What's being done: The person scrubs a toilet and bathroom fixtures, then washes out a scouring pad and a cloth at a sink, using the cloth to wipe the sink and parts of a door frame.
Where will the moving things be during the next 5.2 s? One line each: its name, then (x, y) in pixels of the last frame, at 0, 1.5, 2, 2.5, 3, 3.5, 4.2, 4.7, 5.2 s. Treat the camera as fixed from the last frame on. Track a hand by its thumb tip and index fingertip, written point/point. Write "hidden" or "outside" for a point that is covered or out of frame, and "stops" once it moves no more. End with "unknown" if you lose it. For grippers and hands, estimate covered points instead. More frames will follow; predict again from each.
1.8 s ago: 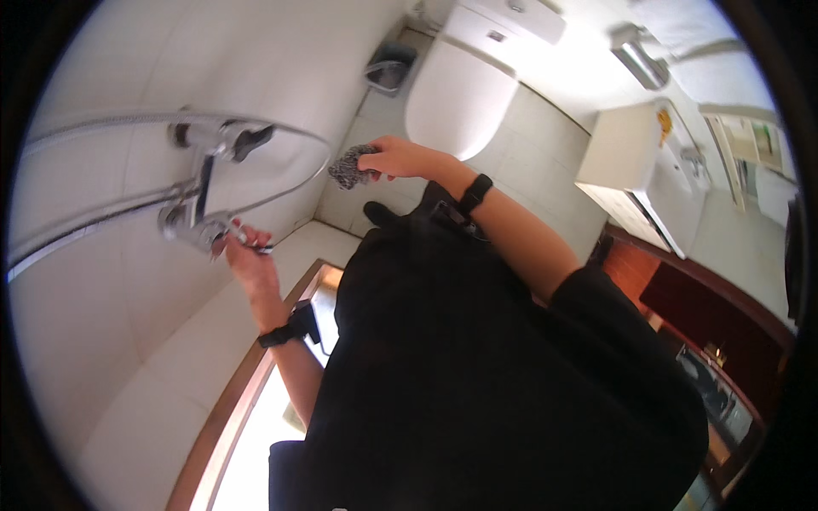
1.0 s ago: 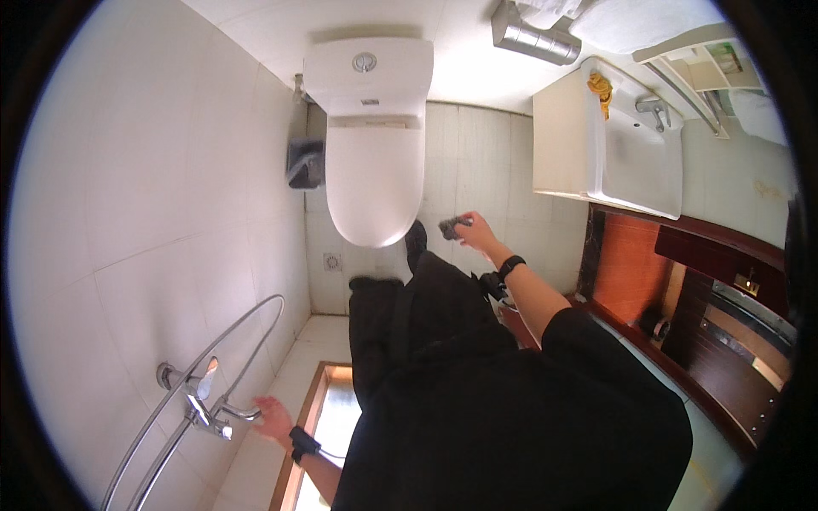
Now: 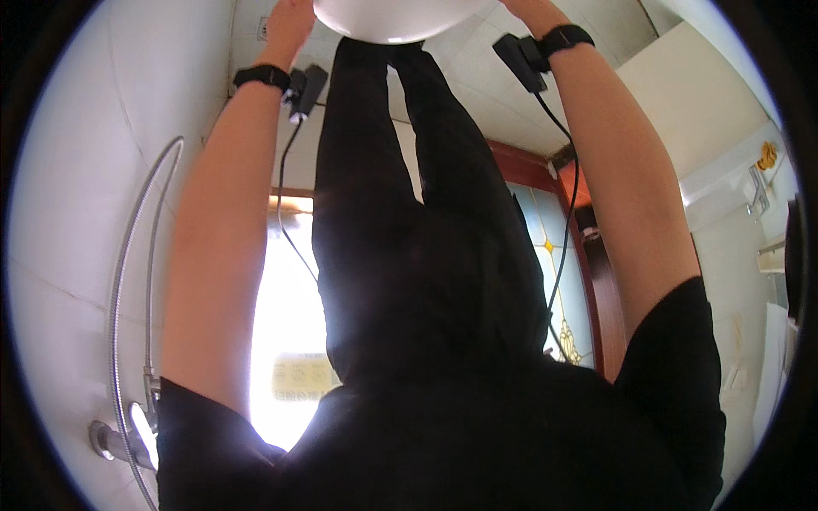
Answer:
steel wool scouring pad: hidden hidden hidden hidden hidden outside (481, 66) (557, 153) (624, 198)
left hand: outside outside outside/(274, 1) (258, 6)/(264, 15) (297, 40)/(295, 41) (280, 62)/(273, 57) (277, 8)/(272, 14) (635, 138)/(623, 126) (734, 200)/(724, 187)

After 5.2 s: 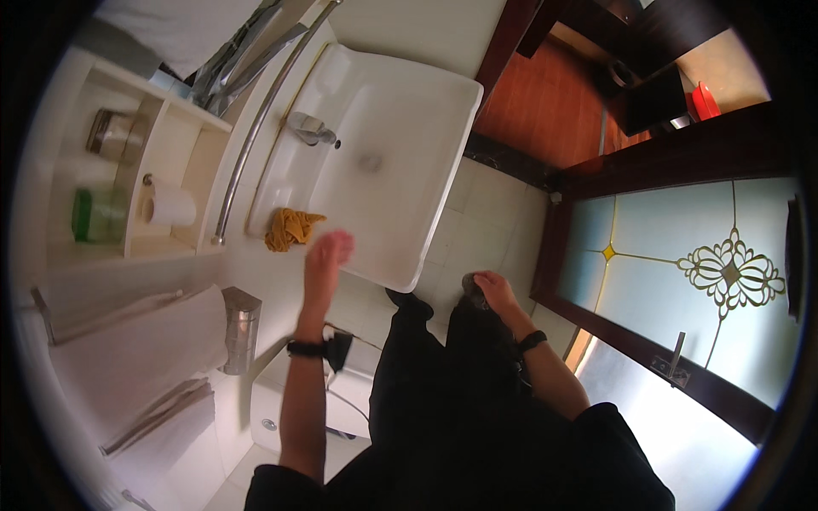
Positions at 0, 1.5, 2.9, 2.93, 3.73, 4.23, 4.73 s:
steel wool scouring pad: (474, 289) (337, 154) (314, 131) (312, 132) (325, 146) (326, 153) (306, 132)
chrome sink faucet lever: (305, 125) (305, 125) (305, 125) (305, 125) (287, 124) stops
left hand: (334, 234)/(344, 233) (416, 323)/(415, 315) (318, 208)/(324, 197) (310, 192)/(317, 180) (268, 157)/(282, 149) (362, 251)/(363, 242) (383, 258)/(383, 248)
right hand: (472, 279)/(469, 279) (328, 146)/(327, 158) (308, 137)/(308, 132) (309, 137)/(308, 131) (329, 152)/(320, 150) (322, 153)/(318, 151) (303, 135)/(307, 134)

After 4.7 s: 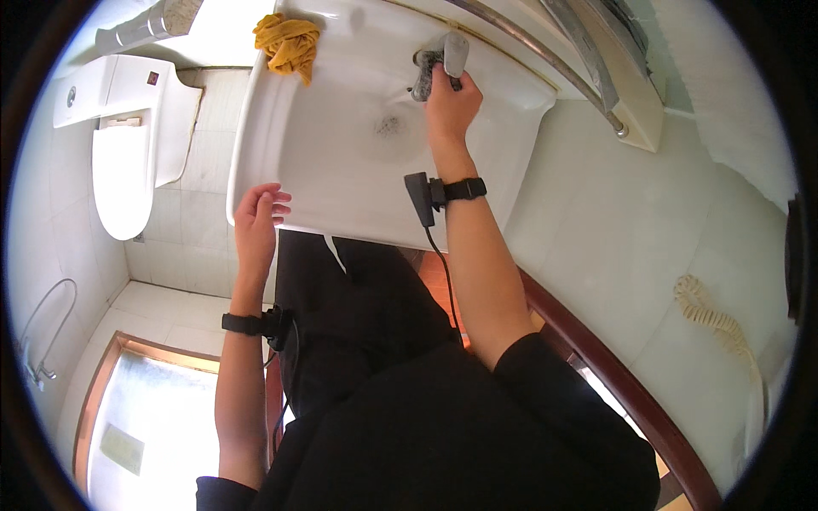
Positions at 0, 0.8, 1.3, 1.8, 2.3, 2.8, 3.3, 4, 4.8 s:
steel wool scouring pad: (435, 73) (448, 93) (456, 87) (458, 93) (454, 78) (449, 102) (452, 80) (455, 89) (442, 131)
left hand: (264, 194)/(277, 188) (345, 134)/(356, 133) (429, 96)/(414, 73) (435, 99)/(422, 81) (433, 98)/(421, 80) (424, 104)/(419, 80) (422, 103)/(418, 78) (421, 101)/(412, 91) (385, 106)/(392, 100)
right hand: (430, 70)/(432, 74) (436, 87)/(452, 81) (440, 80)/(449, 80) (447, 82)/(453, 78) (445, 75)/(451, 72) (438, 95)/(444, 87) (442, 78)/(446, 72) (443, 78)/(446, 76) (434, 119)/(455, 99)

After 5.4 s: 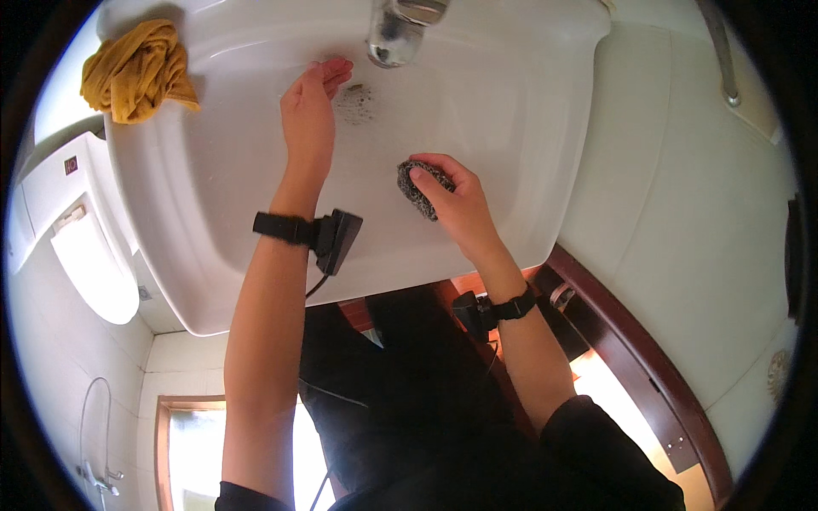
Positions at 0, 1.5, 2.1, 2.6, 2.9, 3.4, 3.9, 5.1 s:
steel wool scouring pad: (423, 188) (413, 155) (323, 178) (301, 232) (307, 228) (295, 228) (328, 211) (197, 288)
left hand: (316, 68)/(342, 66) (306, 157)/(337, 148) (129, 257)/(129, 235) (133, 244)/(147, 221) (152, 232)/(156, 217) (145, 229)/(154, 216) (153, 319)/(162, 301) (202, 412)/(204, 402)
right hand: (415, 169)/(410, 163) (416, 140)/(419, 129) (322, 172)/(329, 155) (291, 231)/(297, 211) (296, 225)/(304, 206) (289, 228)/(295, 210) (299, 220)/(306, 197) (169, 275)/(181, 275)

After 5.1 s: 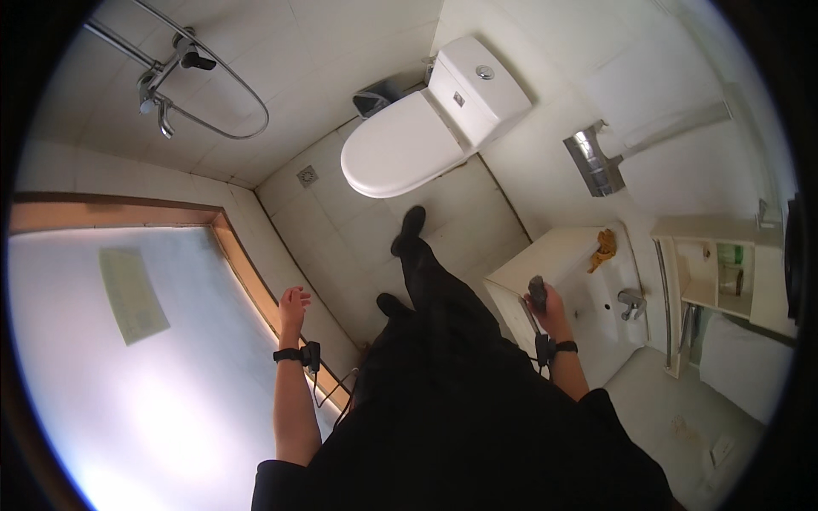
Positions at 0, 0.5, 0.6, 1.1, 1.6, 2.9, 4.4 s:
steel wool scouring pad: (538, 294) (427, 159) (406, 130) (360, 72) (259, 44) (173, 69) (178, 60)
left hand: (294, 292)/(302, 291) (302, 354)/(311, 355) (289, 330)/(297, 332) (193, 85)/(193, 88) (212, 78)/(212, 84) (176, 134)/(178, 130) (182, 143)/(184, 137)
right hand: (543, 280)/(533, 282) (425, 147)/(422, 156) (407, 119)/(405, 129) (361, 58)/(359, 64) (251, 47)/(255, 43) (172, 72)/(171, 67) (172, 67)/(172, 63)

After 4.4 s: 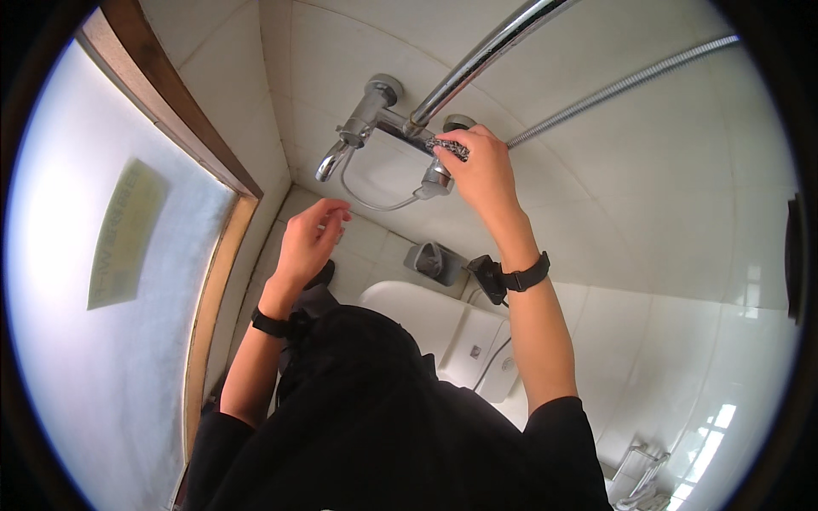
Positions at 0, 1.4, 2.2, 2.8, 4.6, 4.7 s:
steel wool scouring pad: (449, 148) (441, 139) (436, 153) (346, 141) (387, 112) (388, 107)
left hand: (340, 214)/(347, 207) (329, 226)/(335, 221) (331, 222)/(337, 217) (337, 133)/(341, 122) (390, 110)/(400, 102) (392, 107)/(401, 99)
right hand: (438, 144)/(441, 134) (437, 137)/(439, 128) (427, 153)/(432, 143) (379, 206)/(395, 164) (406, 177)/(434, 141) (406, 176)/(433, 140)

